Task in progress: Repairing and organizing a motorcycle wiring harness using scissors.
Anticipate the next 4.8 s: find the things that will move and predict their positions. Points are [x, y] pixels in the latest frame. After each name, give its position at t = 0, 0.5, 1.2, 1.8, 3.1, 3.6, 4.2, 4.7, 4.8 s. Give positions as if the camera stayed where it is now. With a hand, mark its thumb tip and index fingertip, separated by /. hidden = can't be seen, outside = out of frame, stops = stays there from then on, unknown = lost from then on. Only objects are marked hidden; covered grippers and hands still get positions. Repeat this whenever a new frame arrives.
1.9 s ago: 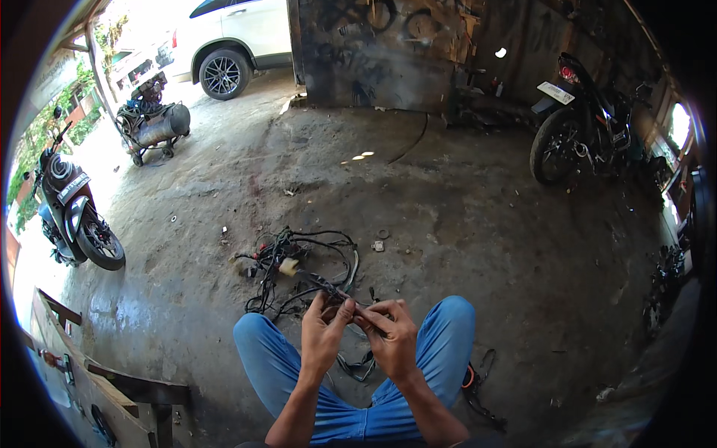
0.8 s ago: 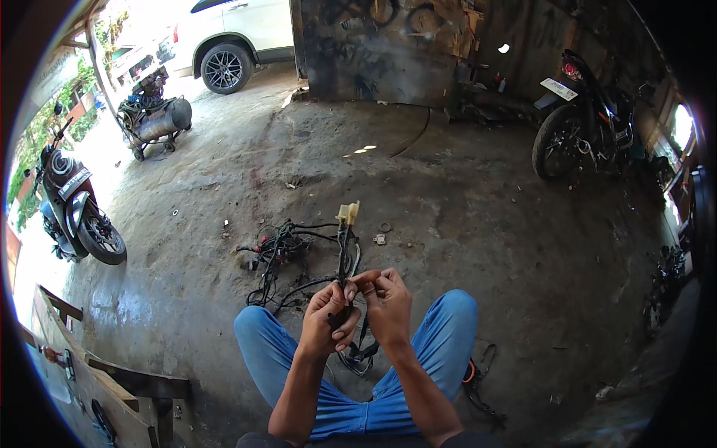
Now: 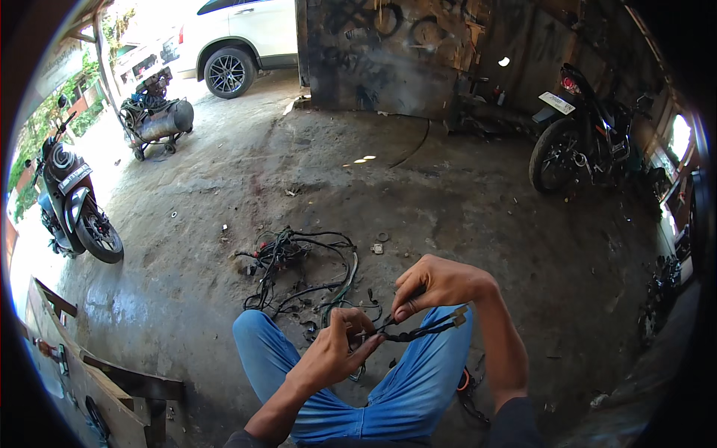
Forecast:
motorcycle wiring harness: [316, 284] [316, 285] [315, 282] [311, 279] [327, 276] [320, 283] stops
short black tape strip: [390, 319] [394, 300] [390, 303] [421, 278] hidden hidden hidden hidden hidden
left hand: [377, 336]/[367, 315] [361, 308]/[376, 298] [356, 287]/[364, 293] [297, 299]/[320, 293] [390, 308]/[384, 298] [383, 313]/[374, 302] [389, 318]/[379, 290] [382, 292]/[389, 299] [381, 291]/[384, 298]
right hand: [398, 316]/[392, 309] [407, 301]/[403, 288] [412, 312]/[410, 303] [439, 272]/[437, 268] [485, 324]/[492, 314] [384, 307]/[395, 289] [394, 307]/[403, 302] [396, 315]/[393, 310] [395, 319]/[393, 316]

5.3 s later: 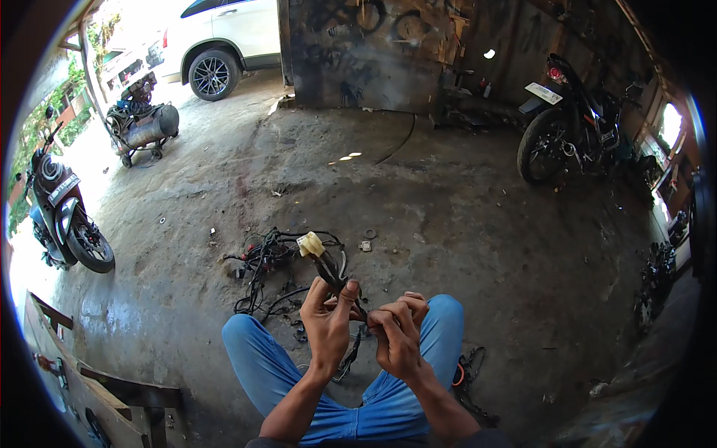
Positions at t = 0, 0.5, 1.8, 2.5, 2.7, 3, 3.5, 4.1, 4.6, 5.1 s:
motorcycle wiring harness: [311, 280] [308, 276] [294, 286] [299, 287] [297, 287] [300, 280] stops
left hand: [354, 284]/[351, 292] [332, 278]/[338, 279] [319, 294]/[305, 282] [325, 301]/[334, 285] [325, 289]/[333, 282] [319, 278]/[321, 278] [305, 275]/[310, 279] [325, 294]/[327, 289] [323, 282]/[321, 287] [319, 283]/[324, 280]
right hand: [376, 324]/[372, 319] [354, 321]/[382, 284] [342, 313]/[333, 322] [351, 303]/[351, 293] [351, 305]/[353, 293] [340, 328]/[337, 319] [335, 355]/[335, 341] [348, 314]/[333, 328] [339, 325]/[347, 317] [345, 320]/[345, 309]

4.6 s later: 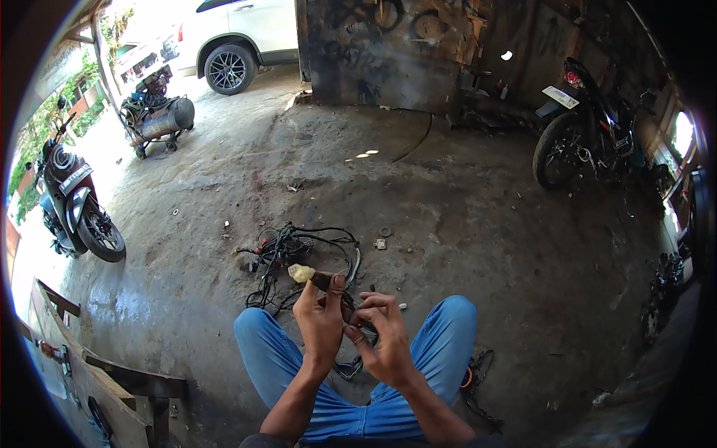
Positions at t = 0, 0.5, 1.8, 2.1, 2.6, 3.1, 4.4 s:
left hand: [340, 278]/[337, 283] [336, 280]/[341, 276] [359, 305]/[357, 303] [366, 310]/[370, 306] [370, 314]/[362, 299] [352, 301]/[354, 302] [367, 325]/[373, 314]
right hand: [354, 323]/[362, 314] [360, 317]/[361, 306] [384, 301]/[381, 301] [383, 305]/[380, 305] [384, 299]/[381, 301] [379, 296]/[377, 297] [365, 311]/[364, 302]

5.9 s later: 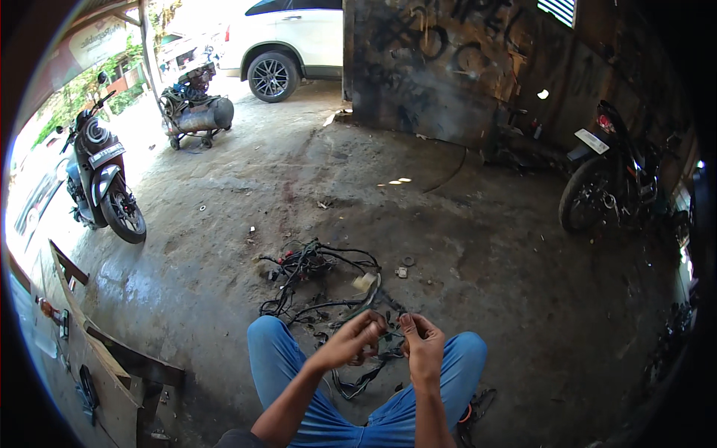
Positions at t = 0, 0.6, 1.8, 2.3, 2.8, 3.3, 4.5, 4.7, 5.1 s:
motorcycle wiring harness: [334, 300] [334, 299] [366, 299] [367, 299] [351, 304] [323, 300] [347, 286] [350, 281] [343, 293]
thin black wire sleeve: hidden hidden [410, 239] [435, 267] [433, 268] [537, 354] hidden hidden hidden
left hand: [384, 333]/[384, 329] [384, 327]/[396, 324] [399, 290]/[406, 285] [350, 265]/[363, 266] [333, 237]/[344, 255] [250, 203]/[258, 217] [237, 167]/[249, 166] [208, 185]/[220, 182] [311, 266]/[324, 270]
right hand: [401, 318]/[396, 321] [416, 290]/[408, 296] [410, 248]/[403, 244] [455, 259]/[442, 257] [446, 265]/[438, 267] [551, 341]/[547, 336] [413, 277]/[410, 274] [417, 261]/[413, 255] [397, 259]/[399, 264]

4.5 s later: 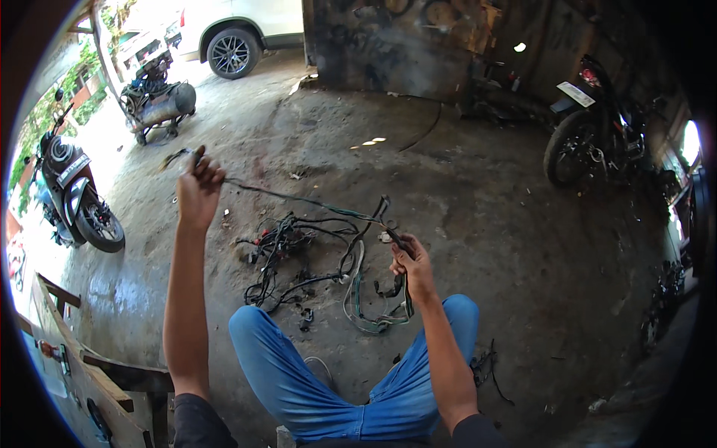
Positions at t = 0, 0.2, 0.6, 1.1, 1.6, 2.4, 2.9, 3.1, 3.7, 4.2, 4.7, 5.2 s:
motorcycle wiring harness: [325, 263] [326, 258] [323, 270] [314, 267] [313, 258] [317, 257] [315, 259] [312, 261] [309, 265] [293, 263] [316, 262] [363, 252]
wide black harness wrap: hidden hidden hidden [383, 308] [375, 298] [366, 296] [358, 300] [361, 290] [530, 282] hidden hidden hidden
left hand: [191, 152]/[203, 148] [164, 179]/[176, 172] [284, 246]/[300, 247] [361, 264]/[361, 266] [350, 266]/[351, 269] [352, 265]/[346, 268] [351, 260]/[353, 263] [344, 262]/[348, 255] [300, 221]/[310, 219] [250, 107]/[271, 108] [358, 108]/[369, 126] [331, 243]/[333, 226]
right hand: [395, 245]/[392, 241] [397, 229]/[393, 222] [376, 227]/[379, 231] [365, 257]/[368, 257] [351, 255]/[356, 261] [355, 258]/[357, 256] [365, 249]/[359, 257] [360, 254]/[361, 259] [536, 280]/[538, 280] [451, 281]/[460, 255] [464, 191]/[453, 193] [589, 211]/[585, 232]

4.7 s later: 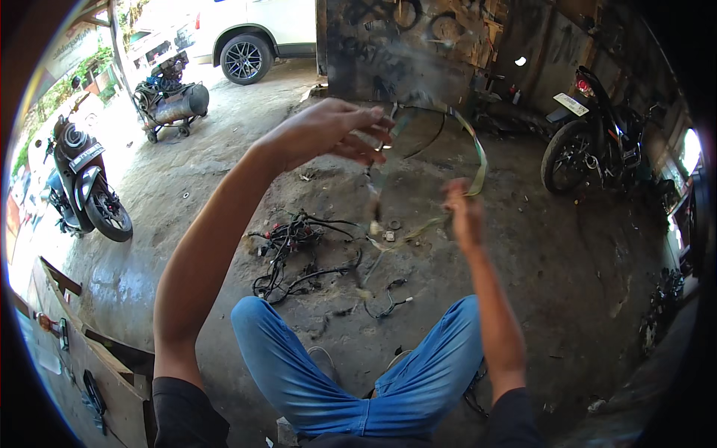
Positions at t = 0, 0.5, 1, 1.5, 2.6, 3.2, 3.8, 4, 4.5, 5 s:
motorcycle wiring harness: [330, 241] [370, 247] [363, 248] [366, 258] [325, 264] [343, 262] [346, 258] [345, 256] [346, 252] [350, 253]
left hand: [374, 106]/[381, 124] [340, 236]/[342, 222] [370, 263]/[367, 250] [382, 250]/[375, 255] [308, 254]/[317, 258] [336, 257]/[346, 262] [336, 250]/[347, 254] [338, 250]/[348, 255] [349, 255]/[351, 254] [349, 250]/[349, 249]
right hand: [461, 184]/[451, 187] [579, 207]/[576, 227] [557, 241]/[559, 245] [473, 326]/[475, 320] [342, 284]/[350, 268] [354, 276]/[353, 279] [362, 273]/[357, 271] [366, 269]/[359, 269] [366, 265]/[369, 262] [379, 256]/[374, 256]

